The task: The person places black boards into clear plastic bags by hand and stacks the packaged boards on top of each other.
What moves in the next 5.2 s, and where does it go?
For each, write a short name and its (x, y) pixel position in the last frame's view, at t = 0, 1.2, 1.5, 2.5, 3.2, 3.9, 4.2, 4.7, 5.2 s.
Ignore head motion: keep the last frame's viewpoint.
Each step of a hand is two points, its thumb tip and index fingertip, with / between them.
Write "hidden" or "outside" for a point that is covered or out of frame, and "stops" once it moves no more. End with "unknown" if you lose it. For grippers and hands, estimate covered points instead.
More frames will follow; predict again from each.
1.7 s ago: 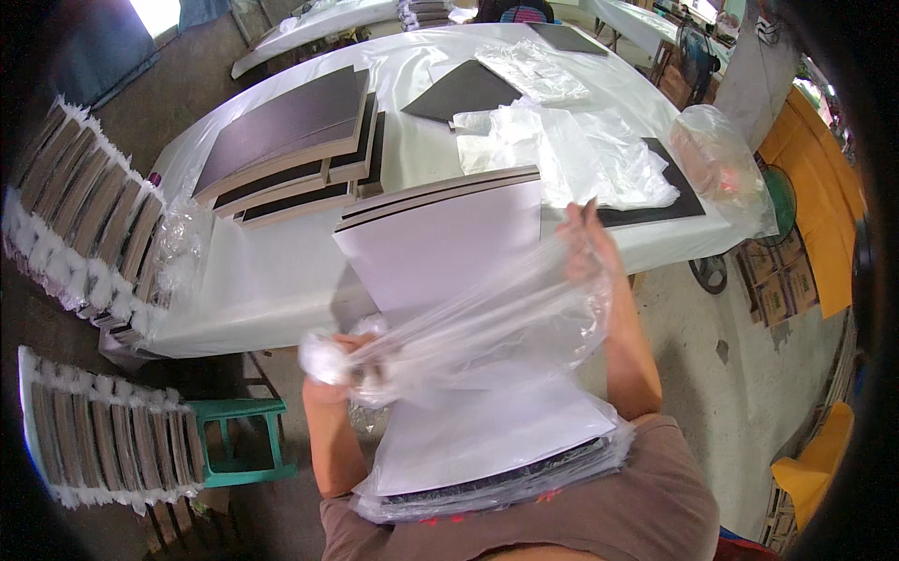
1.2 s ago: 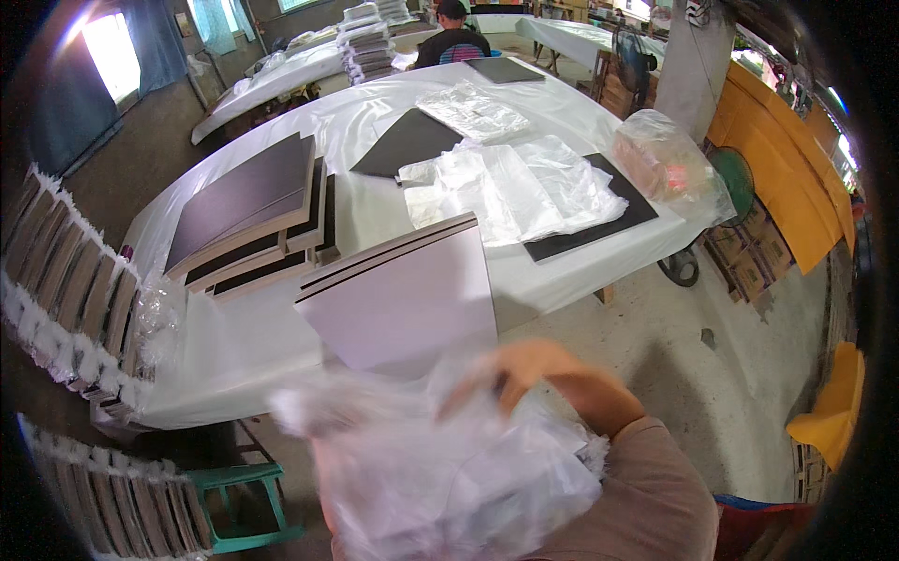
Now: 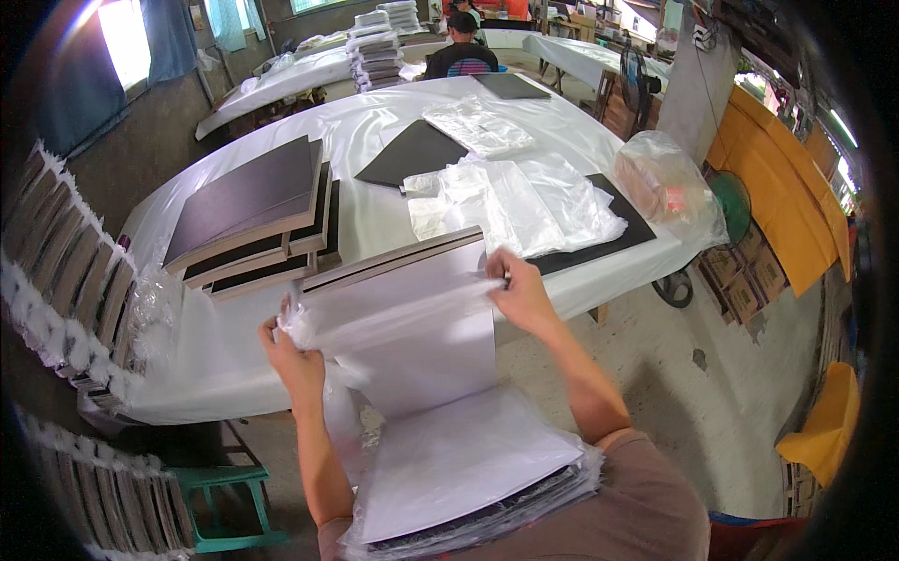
bunch of clear plastic bags: (316, 351) (354, 442) (376, 416) (336, 418) (378, 361) (376, 366) (365, 378) (279, 446) (345, 385)
clear plastic bag: (400, 309) (428, 373) (471, 427) (458, 479) stops
black and white board: (407, 337) (428, 384) (465, 430) (458, 479) stops
clear plastic bag: hidden hidden hidden hidden hidden hidden (398, 335) (436, 338) (431, 358)
left hand: (303, 345)/(289, 307) (355, 400)/(356, 394) (382, 437)/(379, 419) (288, 392)/(331, 373) (350, 333)/(368, 319) (352, 338)/(363, 325) (313, 339)/(325, 337) (208, 404)/(211, 411) (381, 302)/(415, 303)
right hand: (483, 292)/(481, 269) (532, 339)/(519, 329) (525, 360)/(510, 341) (505, 370)/(497, 349) (388, 301)/(395, 288) (390, 316)/(393, 275) (409, 300)/(401, 274) (506, 272)/(503, 264) (433, 313)/(442, 308)

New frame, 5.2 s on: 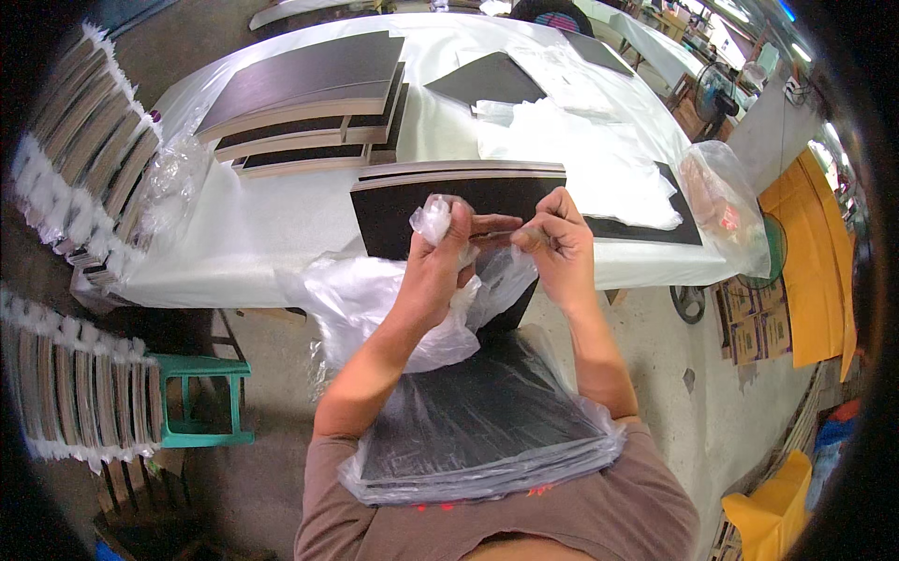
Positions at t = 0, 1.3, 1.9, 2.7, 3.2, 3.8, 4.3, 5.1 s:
bunch of clear plastic bags: (393, 288) (445, 322) (408, 315) (289, 294) (356, 310) (369, 308) (361, 310) (356, 341)
clear plastic bag: (494, 280) (531, 310) (550, 292) (422, 330) (459, 272) (463, 259) (471, 278) (478, 413)
black and white board: (461, 241) (461, 241) (461, 241) (461, 241) (461, 241) (462, 263) (461, 294) (478, 413)
left hand: (464, 204)/(495, 217) (471, 373)/(488, 332) (397, 334)/(415, 308) (296, 273)/(318, 249) (360, 288)/(351, 245) (349, 256)/(349, 235) (375, 262)/(385, 256) (369, 328)/(361, 331)
right hand: (507, 235)/(516, 232) (595, 197)/(573, 236) (619, 296)/(588, 250) (530, 338)/(496, 327) (564, 306)/(549, 248) (560, 235)/(572, 199) (604, 269)/(599, 214) (515, 335)/(529, 311)

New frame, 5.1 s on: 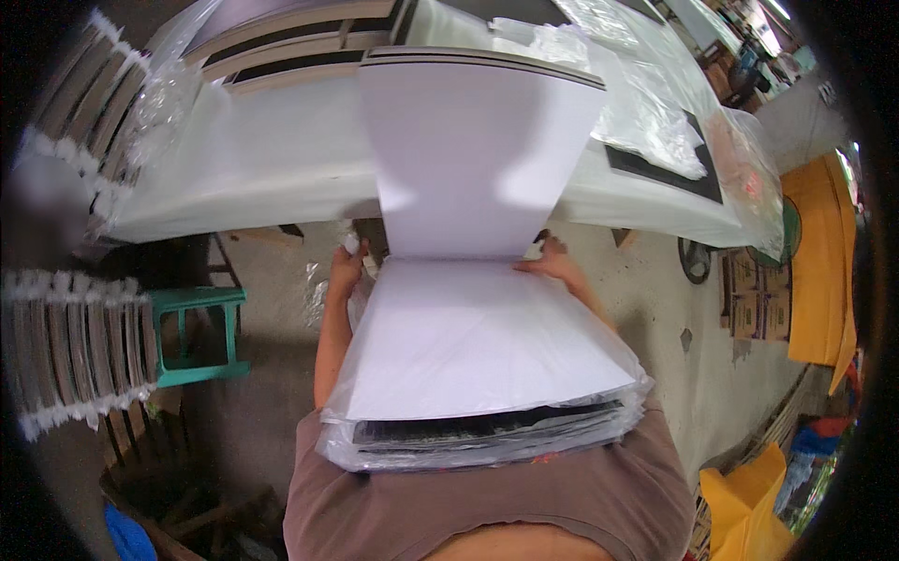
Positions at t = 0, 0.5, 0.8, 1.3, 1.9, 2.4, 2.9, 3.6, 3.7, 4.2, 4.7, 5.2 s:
bunch of clear plastic bags: (354, 259) (375, 193) (443, 144) (423, 158) (415, 195) (220, 252) (261, 216) (441, 189) (451, 212) (293, 173) (366, 237) (349, 200)
clear plastic bag: hidden hidden hidden hidden (425, 126) (465, 192) (428, 210) (458, 235) (499, 229) (420, 205) (565, 252) (517, 177)
left hand: (369, 246)/(360, 249) (326, 128)/(393, 92) (455, 158)/(452, 135) (436, 158)/(440, 152) (396, 149)/(417, 149) (144, 243)/(147, 248) (428, 212)/(385, 146) (499, 217)/(496, 200) (510, 262)/(505, 244) (294, 189)/(338, 147) (382, 263)/(419, 210) (373, 201)/(371, 143)
right hand: (522, 264)/(538, 241) (399, 218)/(404, 155) (462, 138)/(457, 134) (475, 127)/(478, 136) (498, 115)/(489, 117) (640, 135)/(641, 125) (565, 164)/(565, 151) (551, 153)/(522, 174) (590, 140)/(555, 153) (551, 272)/(535, 229) (605, 232)/(563, 161) (584, 220)/(578, 157)

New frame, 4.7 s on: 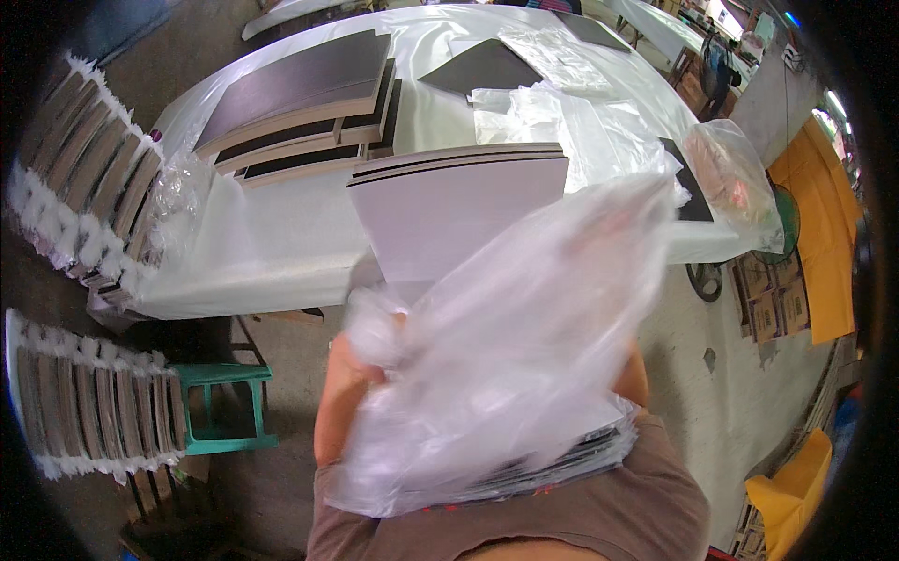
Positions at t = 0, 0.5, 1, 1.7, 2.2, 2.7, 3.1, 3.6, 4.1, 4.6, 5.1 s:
bunch of clear plastic bags: (372, 325) (354, 294) (358, 297) (388, 314) (353, 320) (386, 279) (384, 272) (407, 291) (328, 251) (420, 238) (382, 364)
clear plastic bag: (513, 337) (466, 285) (468, 237) (479, 352) (490, 417) stops
black and white board: (457, 224) (457, 224) (471, 259) (479, 352) (490, 417) stops
clear plastic bag: hidden hidden hidden hidden hidden hidden (422, 269) (437, 258) (426, 283) (452, 291) (527, 278)
left hand: (388, 348)/(416, 296) (376, 292)/(367, 240) (355, 258)/(340, 245) (404, 330)/(398, 319) (289, 307)/(339, 271) (370, 253)/(393, 233) (402, 261)/(404, 256) (406, 261)/(418, 264) (364, 246)/(330, 226) (443, 231)/(445, 225) (412, 353)/(420, 338)
right hand: (578, 292)/(536, 232) (566, 280)/(553, 221) (571, 214)/(576, 185) (552, 314)/(540, 299) (565, 302)/(563, 293) (416, 265)/(413, 233) (438, 227)/(453, 225) (452, 215)/(456, 180) (481, 216)/(480, 207) (470, 220)/(472, 243) (591, 165)/(574, 164)

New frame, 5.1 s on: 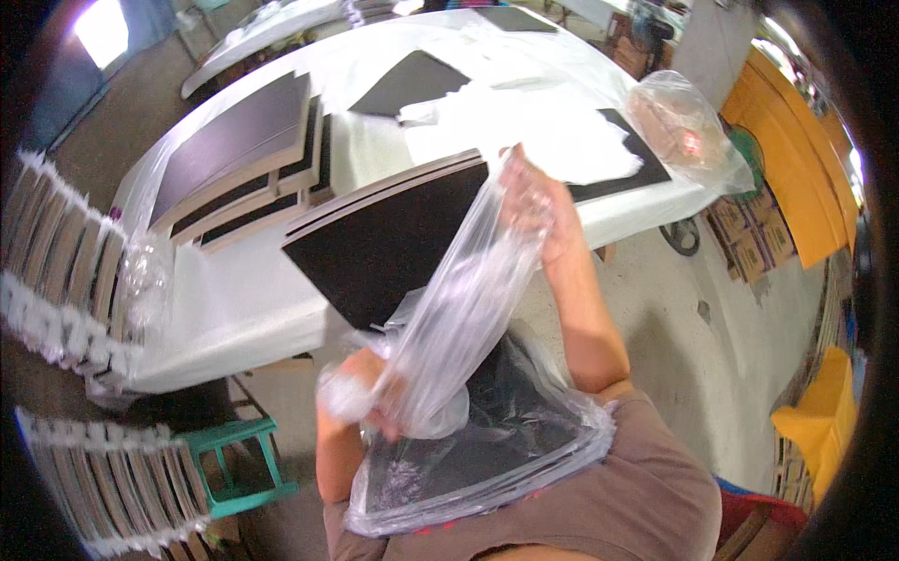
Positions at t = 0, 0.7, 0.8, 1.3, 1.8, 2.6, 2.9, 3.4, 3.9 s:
bunch of clear plastic bags: (358, 397) (244, 358) (333, 393) (307, 359) (340, 320) (340, 361) (380, 349) (336, 363) (363, 282)
clear plastic bag: (457, 302) (357, 402) (458, 329) (404, 288) (405, 270) (420, 312) (463, 346) (468, 411) (468, 411)
black and white board: (393, 250) (393, 250) (393, 250) (393, 250) (411, 280) (418, 334) (464, 350) (468, 411) (468, 411)
left hand: (384, 383)/(391, 367) (353, 393)/(358, 375) (355, 388)/(361, 367) (308, 342)/(299, 314) (327, 300)/(310, 273) (346, 307)/(355, 290) (387, 349)/(385, 343) (302, 339)/(321, 319) (374, 311)/(361, 278)
right hand: (526, 164)/(508, 168) (476, 394)/(439, 386) (486, 284)/(456, 261) (505, 286)/(477, 228) (514, 236)/(512, 175) (546, 267)/(523, 240) (530, 317)/(524, 313) (522, 330)/(520, 309) (372, 289)/(371, 254)

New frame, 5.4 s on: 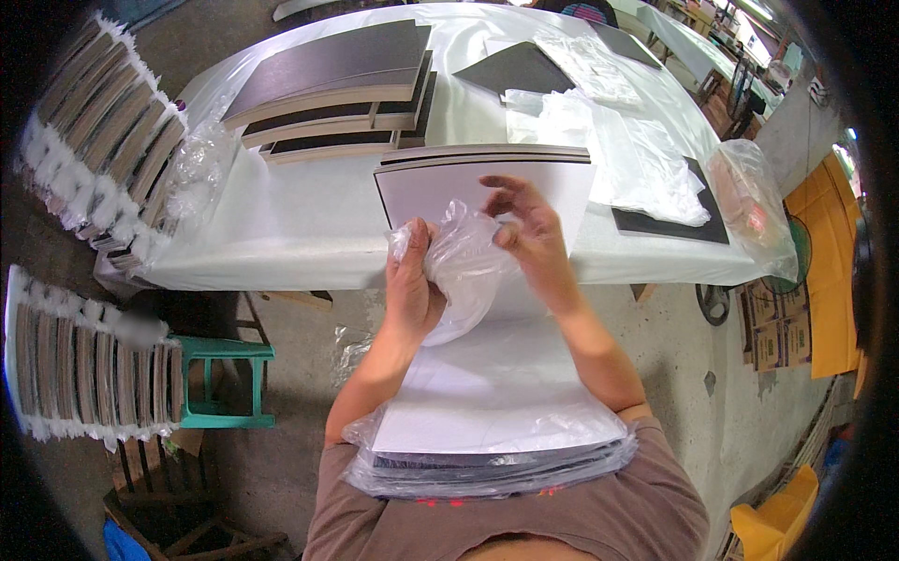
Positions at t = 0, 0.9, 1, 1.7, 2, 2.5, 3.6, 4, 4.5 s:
bunch of clear plastic bags: (442, 273) (349, 277) (377, 253) (411, 251) (454, 231) (464, 246) (446, 256) (404, 222) (310, 268)
clear plastic bag: (475, 245) (517, 281) (497, 280) (505, 264) (499, 277) (512, 271) (516, 282) (482, 265) (434, 301)
left hand: (415, 223)/(426, 232) (335, 227)/(324, 218) (458, 241)/(434, 188) (461, 216)/(472, 220) (499, 231)/(486, 219) (498, 249)/(492, 240) (488, 281)/(498, 269) (424, 205)/(450, 212) (314, 265)/(366, 205)
right hand: (487, 211)/(490, 197) (571, 223)/(577, 211) (548, 224)/(549, 217) (530, 203)/(535, 201) (520, 213)/(530, 206) (561, 184)/(559, 192) (585, 177)/(567, 203) (529, 294)/(513, 258) (583, 331)/(541, 300)

